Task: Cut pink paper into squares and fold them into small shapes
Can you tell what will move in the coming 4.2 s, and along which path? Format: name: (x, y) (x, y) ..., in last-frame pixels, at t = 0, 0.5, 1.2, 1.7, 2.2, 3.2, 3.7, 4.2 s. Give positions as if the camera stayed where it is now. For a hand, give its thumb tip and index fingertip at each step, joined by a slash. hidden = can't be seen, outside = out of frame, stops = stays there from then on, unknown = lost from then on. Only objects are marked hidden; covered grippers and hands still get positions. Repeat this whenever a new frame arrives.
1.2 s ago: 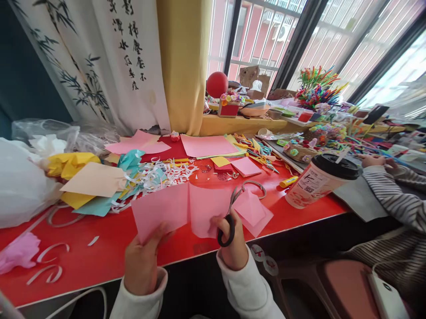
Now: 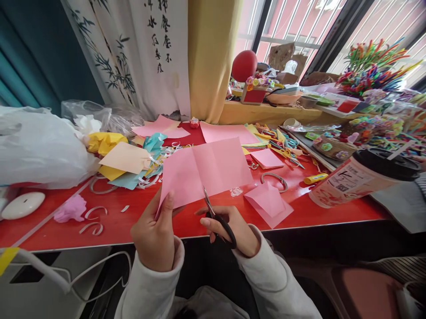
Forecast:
black-handled scissors: (217, 221) (216, 218) (213, 212) (214, 208) (214, 206) (213, 197) (213, 192) hidden
left hand: (171, 197)/(166, 188) (172, 196)/(168, 187) (175, 197)/(169, 186) (177, 199)/(172, 189) (178, 199)/(173, 189) (180, 204)/(177, 193) (182, 206)/(180, 195) (181, 209)/(178, 200)
right hand: (198, 222)/(196, 217) (200, 220)/(199, 219) (198, 214)/(202, 218) (199, 210)/(209, 194) (199, 207)/(210, 223) (200, 196)/(208, 212) (201, 192)/(208, 209) unknown

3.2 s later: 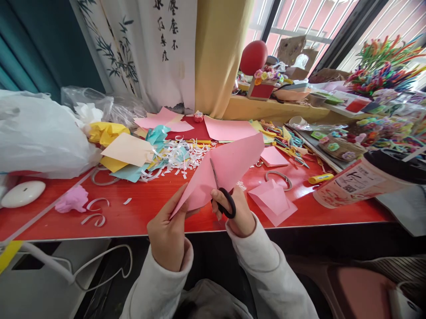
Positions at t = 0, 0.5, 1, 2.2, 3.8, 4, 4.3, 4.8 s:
black-handled scissors: (221, 192) (221, 188) hidden (250, 185) (285, 147) (290, 144) (301, 138) (293, 192)
creased pink paper sheet: (216, 171) (217, 173) (218, 172) (220, 184) (278, 151) (278, 153) (278, 153) hidden
creased pink paper sheet: (272, 201) (272, 201) (272, 201) (272, 201) (272, 201) (272, 201) (278, 202) (245, 180)
left hand: (187, 198)/(183, 187) (189, 200)/(186, 189) (187, 203)/(184, 194) (204, 187)/(200, 179) (200, 190)/(199, 186) (214, 192)/(214, 187) (267, 197)/(276, 185) (234, 173)/(231, 170)

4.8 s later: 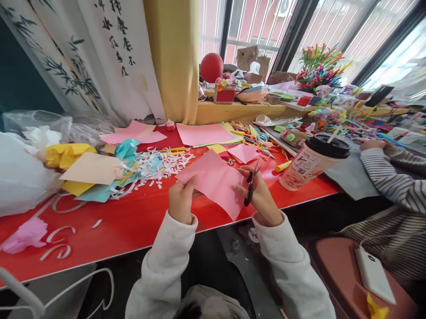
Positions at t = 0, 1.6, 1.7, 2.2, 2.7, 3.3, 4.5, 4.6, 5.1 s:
black-handled scissors: (252, 183) (215, 217) (212, 217) (211, 206) (209, 206) (204, 206) (197, 201) (196, 200) (192, 200)
creased pink paper sheet: (214, 180) (179, 165) (181, 164) (185, 168) (182, 171) (183, 171) (177, 176) stops
left hand: (198, 176)/(198, 174) (153, 177)/(148, 173) (151, 176)/(147, 171) (156, 181)/(152, 176) (155, 182)/(154, 180) (154, 184)/(151, 181) (154, 187)/(151, 185) (153, 187)/(151, 186) (147, 187)/(148, 188)
right hand: (234, 187)/(240, 170) (205, 233)/(202, 214) (199, 230)/(198, 218) (197, 211)/(196, 209) (196, 212)/(200, 215) (191, 213)/(201, 218) (185, 205)/(189, 212) (184, 204)/(188, 211) (180, 204)/(192, 215)

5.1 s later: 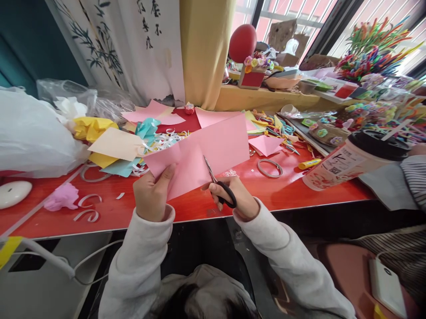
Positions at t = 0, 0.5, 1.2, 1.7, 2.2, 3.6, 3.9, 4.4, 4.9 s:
black-handled scissors: (218, 184) (216, 182) (215, 179) (214, 177) (215, 177) (214, 177) (212, 176) (207, 181) (211, 198)
creased pink paper sheet: (200, 155) (201, 156) (201, 159) (199, 162) (195, 168) (195, 175) (193, 176) (188, 179) (199, 167)
left hand: (173, 166)/(171, 167) (174, 165)/(170, 163) (177, 168)/(175, 170) (178, 170)/(177, 171) (179, 172)/(178, 174) (180, 178)/(179, 180) (180, 178)/(178, 178) (172, 180)/(170, 176) (193, 160)/(193, 162)
right hand: (206, 186)/(215, 199) (207, 181)/(215, 199) (203, 181)/(214, 194) (203, 177)/(214, 192) (204, 179)/(215, 191) (200, 178)/(215, 187) (200, 177)/(216, 190) (197, 180)/(208, 194) (192, 182)/(200, 195)

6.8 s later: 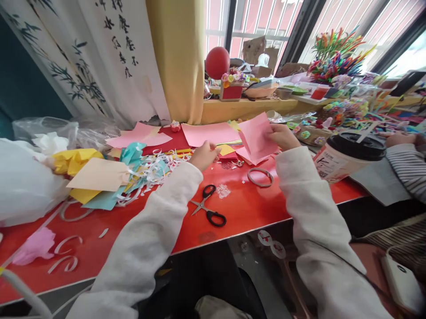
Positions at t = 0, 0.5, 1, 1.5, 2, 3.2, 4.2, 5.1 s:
stack of small pink paper squares: (252, 157) (254, 150) (258, 147) (261, 140) (261, 140) (263, 138) stops
left hand: (219, 148)/(216, 148) (250, 161)/(250, 163) (245, 165)/(247, 168) unknown
right hand: (263, 130)/(261, 133) (256, 152)/(260, 147) (259, 148)/(261, 147) (265, 140)/(267, 132) (264, 141)/(266, 134) unknown

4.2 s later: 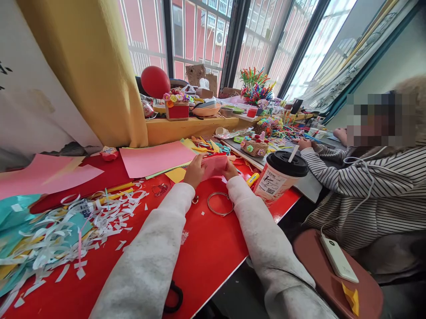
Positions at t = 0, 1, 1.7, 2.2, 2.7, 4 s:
stack of small pink paper squares: (214, 165) (216, 164) (215, 166) (217, 167) (213, 165) (212, 176)
left hand: (206, 164)/(210, 155) (211, 169)/(207, 158) (205, 167)/(206, 161) (206, 166)/(213, 154) (202, 164)/(206, 152) (209, 175)/(210, 174)

